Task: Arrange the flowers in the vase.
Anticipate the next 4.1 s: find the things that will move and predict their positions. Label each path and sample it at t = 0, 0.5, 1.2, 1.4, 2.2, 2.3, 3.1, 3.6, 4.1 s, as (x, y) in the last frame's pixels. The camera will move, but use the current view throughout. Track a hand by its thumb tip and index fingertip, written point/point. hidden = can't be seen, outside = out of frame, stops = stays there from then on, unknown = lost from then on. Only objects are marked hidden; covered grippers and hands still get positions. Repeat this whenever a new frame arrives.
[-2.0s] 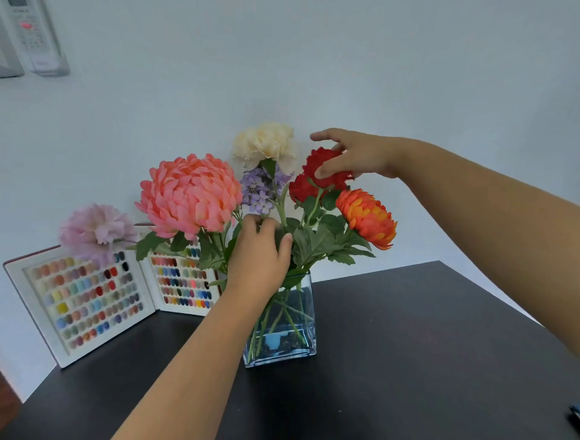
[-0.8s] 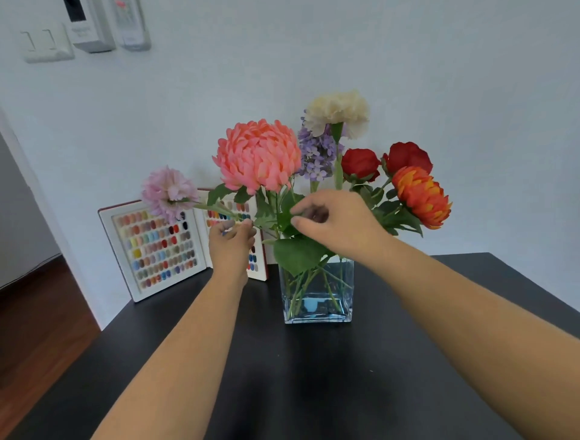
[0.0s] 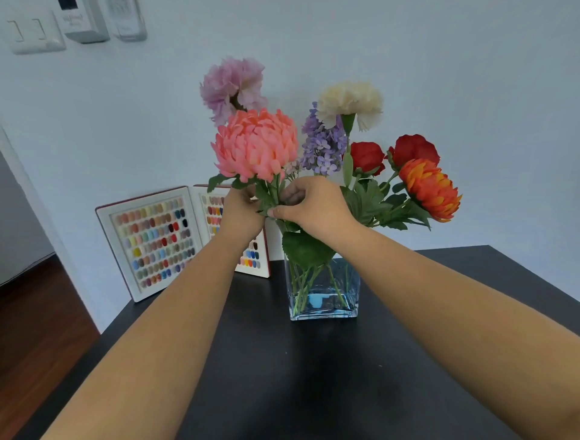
lilac-pink carnation: (233, 89) (237, 85) (232, 90) (251, 86) (362, 9) outside outside (509, 0) (353, 48)
coral-pink chrysanthemum: (256, 145) (261, 152) (264, 155) (265, 155) (240, 131) (259, 127) (267, 145) (286, 147) (252, 121)
left hand: (263, 199)/(271, 196) (256, 207)/(258, 208) (276, 213)/(286, 202) (275, 236)/(281, 217) (278, 200)/(275, 203) (286, 198)/(282, 199) (282, 259)/(265, 236) (314, 225)/(285, 205) (302, 204)/(282, 194)
right hand: (267, 212)/(279, 201) (300, 188)/(292, 181) (297, 171)/(294, 181) (299, 167)/(292, 175) (345, 105)/(341, 108) (358, 73)/(356, 77) (426, 64)/(413, 20) (420, 90)/(397, 61) (337, 149)/(319, 131)

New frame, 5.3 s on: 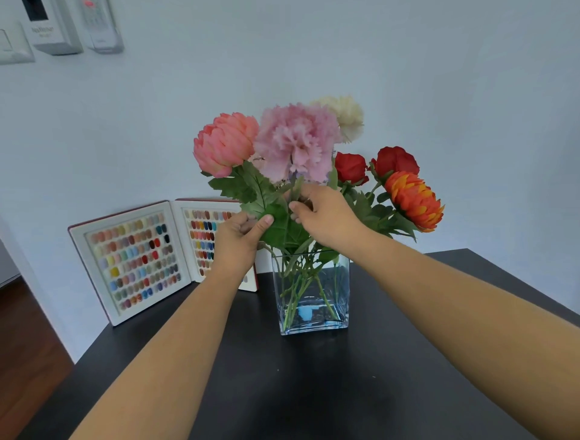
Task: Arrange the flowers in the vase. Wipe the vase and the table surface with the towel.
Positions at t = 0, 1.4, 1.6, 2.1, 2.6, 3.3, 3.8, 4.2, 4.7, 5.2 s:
lilac-pink carnation: (295, 142) (306, 155) stops
coral-pink chrysanthemum: (227, 143) (190, 172) stops
dark blue towel: hidden outside outside outside outside outside (533, 369) (361, 365) (344, 343) (336, 306)
left hand: (269, 218)/(271, 218) (305, 302)/(293, 284) (345, 325)/(348, 318) (550, 405)/(558, 393) outside outside (426, 316)/(436, 303) (322, 320)/(305, 291) (283, 317)/(255, 292) (283, 253)/(274, 251)
right hand: (292, 202)/(287, 201) (346, 276)/(340, 251) (402, 300)/(391, 279) outside outside outside (502, 351)/(502, 328) (375, 388)/(368, 340) (351, 307)/(349, 295) (350, 287)/(354, 277)

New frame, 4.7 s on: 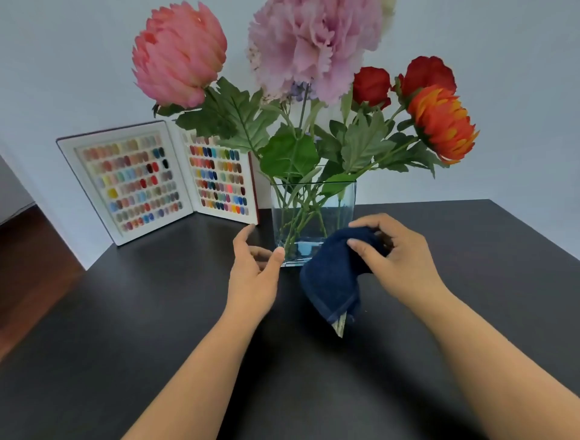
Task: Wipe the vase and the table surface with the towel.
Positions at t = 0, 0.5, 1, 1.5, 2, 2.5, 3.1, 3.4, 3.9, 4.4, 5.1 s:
dark blue towel: (337, 272) (334, 236) (305, 243) (318, 225) (294, 244) (290, 217) (323, 262) (306, 254) (341, 266) (319, 258) (347, 261)
left hand: (280, 248)/(253, 221) (284, 182)/(277, 182) (283, 180)/(288, 182) (282, 180)/(280, 179) (283, 181)/(282, 182) (285, 182)/(287, 187) (286, 182)/(284, 182) (285, 182)/(281, 185) (286, 181)/(282, 187) (270, 183)/(274, 186) (282, 182)/(290, 186)
right hand: (351, 242)/(350, 228) (354, 223)/(359, 212) (309, 248)/(304, 231) (329, 209)/(323, 196) (316, 252)/(294, 244) (312, 217)/(292, 206) (355, 271)/(331, 264) (301, 270)/(281, 261) (360, 271)/(337, 257) (346, 260)/(322, 253) (372, 271)/(346, 253)

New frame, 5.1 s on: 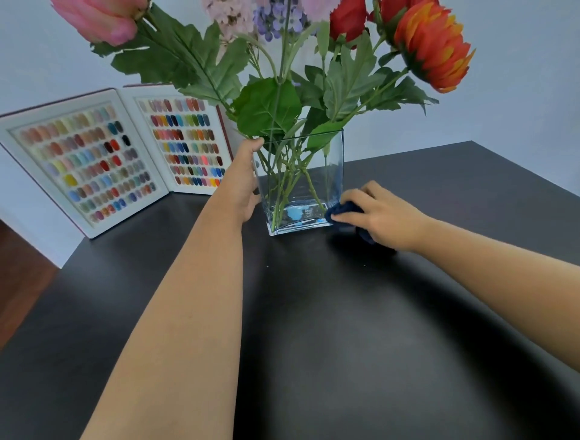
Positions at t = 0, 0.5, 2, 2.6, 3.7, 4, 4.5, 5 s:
dark blue towel: (346, 215) (326, 218) (285, 174) (311, 189) (350, 196) (348, 212) (323, 216) (310, 217)
right hand: (367, 227)/(340, 211) (342, 226)/(315, 212) (304, 182)/(279, 156) (324, 195)/(298, 174) (362, 201)/(336, 181) (355, 212)/(331, 196) (344, 231)/(321, 208) (282, 236)/(277, 230)

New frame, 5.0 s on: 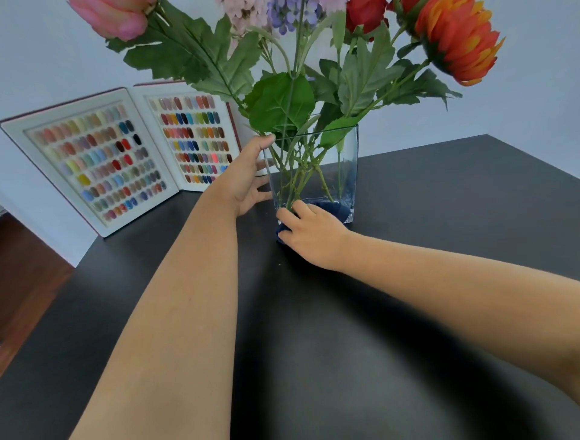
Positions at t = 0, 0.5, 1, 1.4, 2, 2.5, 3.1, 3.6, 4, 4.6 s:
dark blue towel: (322, 214) (357, 216) (298, 156) (294, 222) (316, 227) (336, 191) (356, 171) (367, 168) (363, 202) (351, 211)
right hand: (293, 234)/(288, 228) (354, 228)/(343, 221) (322, 161)/(296, 144) (306, 239)/(282, 217) (334, 239)/(304, 213) (350, 196)/(328, 178) (372, 176)/(345, 157) (383, 169)/(355, 152) (378, 204)/(353, 190) (314, 231)/(307, 222)

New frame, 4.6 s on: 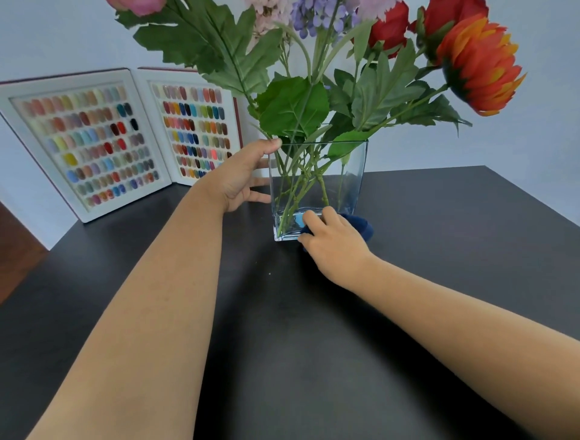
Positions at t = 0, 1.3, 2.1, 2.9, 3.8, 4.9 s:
dark blue towel: (349, 227) (390, 257) (411, 281) outside outside outside
left hand: (282, 146)/(281, 149) (300, 211)/(288, 204) (399, 272)/(390, 245) (564, 272)/(576, 261) outside outside
right hand: (309, 243)/(302, 232) (378, 249)/(378, 215) (429, 246)/(438, 218) outside outside outside

